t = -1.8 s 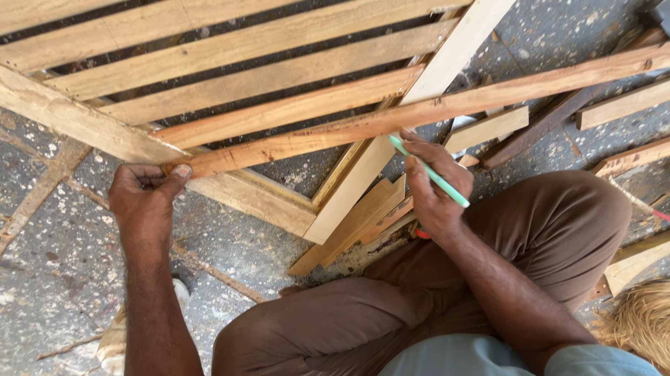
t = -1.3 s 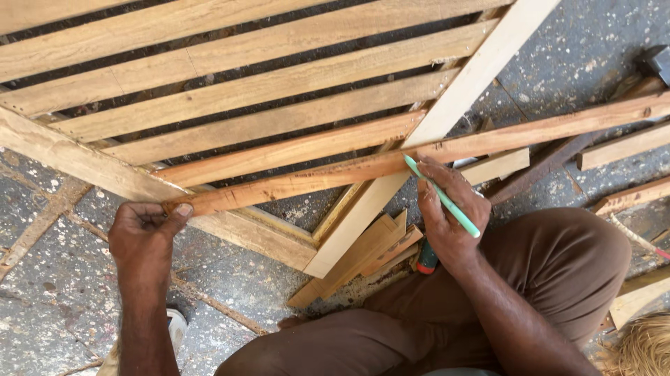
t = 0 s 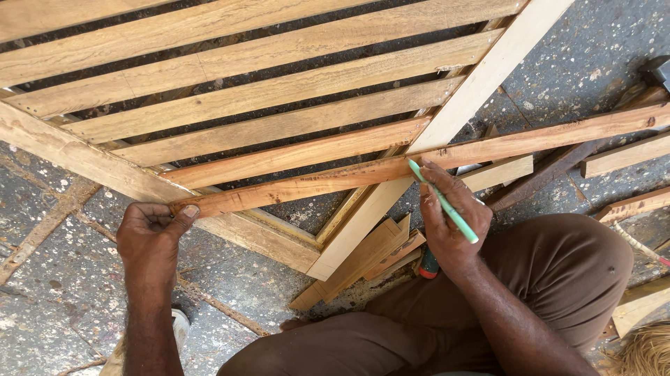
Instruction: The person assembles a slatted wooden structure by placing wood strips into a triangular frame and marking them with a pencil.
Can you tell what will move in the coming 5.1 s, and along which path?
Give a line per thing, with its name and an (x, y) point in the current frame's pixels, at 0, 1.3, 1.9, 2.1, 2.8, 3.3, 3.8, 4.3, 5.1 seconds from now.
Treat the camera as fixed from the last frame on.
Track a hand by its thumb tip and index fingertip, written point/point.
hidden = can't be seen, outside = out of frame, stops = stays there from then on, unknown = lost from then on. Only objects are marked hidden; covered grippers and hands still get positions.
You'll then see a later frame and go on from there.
long reddish wood strip: (448, 158) (410, 161) (437, 168) (412, 153) (307, 200) (281, 205) (296, 208) (299, 215) (462, 181)
mint green pencil: (443, 201) (441, 204) (467, 186) (408, 227) (230, 213) (235, 209) (244, 223) (254, 219) (503, 165)
left hand: (192, 211)/(171, 212) (202, 186)/(182, 187) (194, 191)/(170, 191) (196, 187)/(171, 189) (208, 200)/(181, 209) (203, 201)/(173, 208) (205, 201)/(173, 210) (201, 203)/(166, 213) (213, 193)/(186, 194)
right hand: (427, 187)/(429, 169) (425, 188)/(423, 172) (446, 189)/(446, 162) (376, 218)/(376, 207) (223, 211)/(202, 200) (230, 210)/(209, 197) (234, 220)/(223, 212) (247, 221)/(233, 210) (494, 179)/(492, 147)

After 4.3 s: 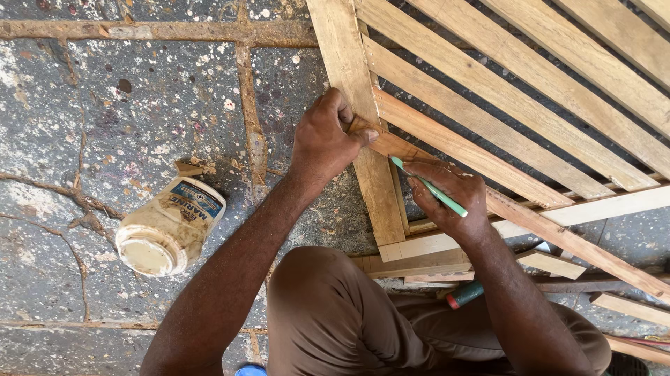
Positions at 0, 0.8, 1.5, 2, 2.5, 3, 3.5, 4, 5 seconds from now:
long reddish wood strip: (520, 216) (592, 258) (599, 210) (604, 164) (652, 186) (614, 153) (602, 150) (590, 146) (591, 148)
mint green pencil: (428, 186) (596, 260) (641, 279) (591, 251) (587, 249) (627, 224) (621, 216) (625, 219) (608, 222)
short angle-cut wood piece: (552, 264) (552, 264) (552, 264) (577, 250) (588, 221) (550, 172) (553, 168) (542, 162) (541, 164)
left hand: (376, 137)/(348, 123) (387, 136)/(362, 118) (467, 234)/(458, 224) (479, 225)/(464, 201) (572, 215)/(563, 202) (555, 169)/(541, 149) (559, 167)/(544, 142) (547, 165)/(532, 140) (546, 166)/(530, 142)
right hand: (412, 182)/(413, 166) (577, 264)/(603, 245) (625, 277)/(651, 271) (557, 269)/(595, 242) (559, 245)/(609, 230) (613, 217)/(647, 207) (607, 210)/(638, 199) (612, 212)/(643, 202) (612, 212)/(619, 197)

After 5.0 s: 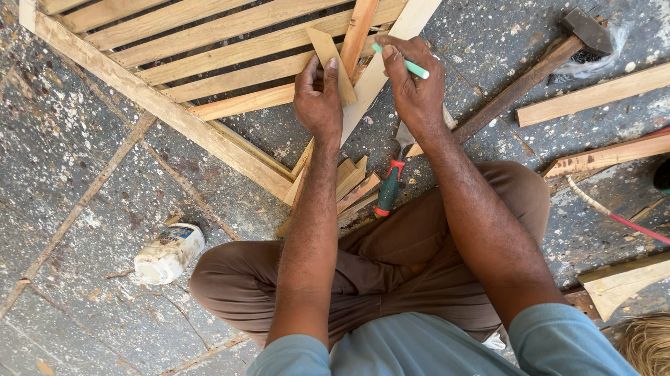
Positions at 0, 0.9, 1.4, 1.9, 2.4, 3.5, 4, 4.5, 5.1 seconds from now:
long reddish wood strip: (361, 21) (364, 20) (363, 17) (366, 16) (368, 14) outside outside (132, 150) (206, 145)
mint green pencil: (401, 62) (365, 68) (363, 67) (365, 69) (379, 86) (430, 22) outside outside outside
short angle-cut wood piece: (331, 66) (333, 65) (332, 62) (333, 62) (335, 63) (404, 48) outside outside (457, 9)
left hand: (333, 64)/(320, 58) (337, 63)/(322, 58) (335, 60)/(322, 54) (337, 61)/(322, 55) (338, 61)/(324, 56) (359, 115)/(341, 109) (330, 120)/(315, 122) (253, 114)/(239, 112) (275, 105)/(284, 107)
right hand: (389, 54)/(383, 40) (361, 75)/(363, 59) (363, 74)/(360, 58) (372, 77)/(366, 63) (380, 81)/(376, 75) (405, 58)/(417, 17) outside outside (454, 12)/outside

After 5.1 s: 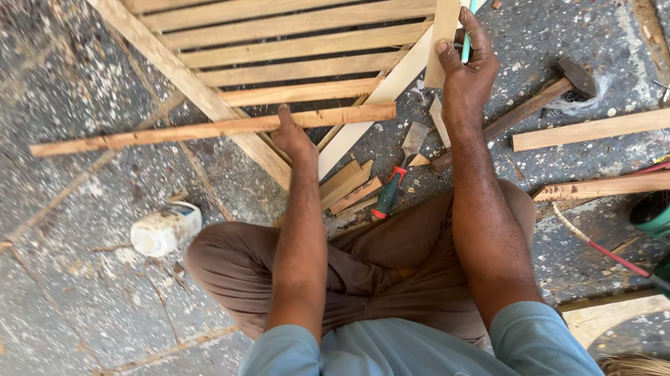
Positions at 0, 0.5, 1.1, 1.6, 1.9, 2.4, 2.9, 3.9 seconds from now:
long reddish wood strip: (215, 129) (191, 131) (199, 127) (206, 124) (211, 122) stops
mint green pencil: (469, 27) (420, 39) (364, 100) (382, 105) (376, 104) (441, 68) (435, 67) (383, 97)
short angle-cut wood piece: (443, 40) (398, 54) (354, 122) (352, 118) (349, 113) stops
left hand: (284, 106)/(291, 110) (340, 113)/(328, 103) (363, 139)/(339, 98) (355, 125)/(335, 95) (358, 123)/(335, 92) (363, 138)/(330, 91) stops
right hand: (442, 45)/(464, 12) (399, 67)/(407, 37) (358, 126)/(352, 107) (378, 131)/(377, 118) (373, 139)/(372, 123) (433, 76)/(435, 63) (437, 68)/(436, 64) (381, 97)/(382, 93)

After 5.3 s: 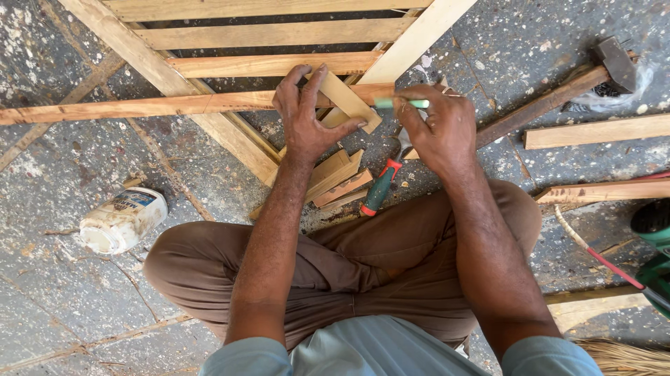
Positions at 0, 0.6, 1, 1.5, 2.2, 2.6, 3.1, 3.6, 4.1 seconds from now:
long reddish wood strip: (167, 106) (163, 108) (149, 115) (115, 148) (117, 41) (124, 41) (121, 32) (131, 39) (168, 33)
mint green pencil: (401, 103) (370, 85) (492, 112) (470, 139) (465, 176) (447, 239) (466, 223) outside outside
short angle-cut wood piece: (344, 98) (351, 99) (435, 58) (420, 63) (409, 79) (403, 104) (402, 79) (407, 85) (407, 85)
left hand: (364, 123)/(324, 70) (360, 115)/(325, 64) (340, 109)/(323, 70) (330, 106)/(336, 75) (350, 87)/(359, 46) (363, 91)/(365, 45) (361, 84)/(365, 41) (381, 62)/(340, 21) (375, 45)/(358, 45)
right hand: (396, 97)/(397, 91) (366, 116)/(364, 87) (444, 76)/(455, 46) (445, 88)/(445, 77) (426, 100)/(435, 101) (416, 110)/(438, 108) (424, 109)/(433, 110) (429, 235)/(438, 214) outside

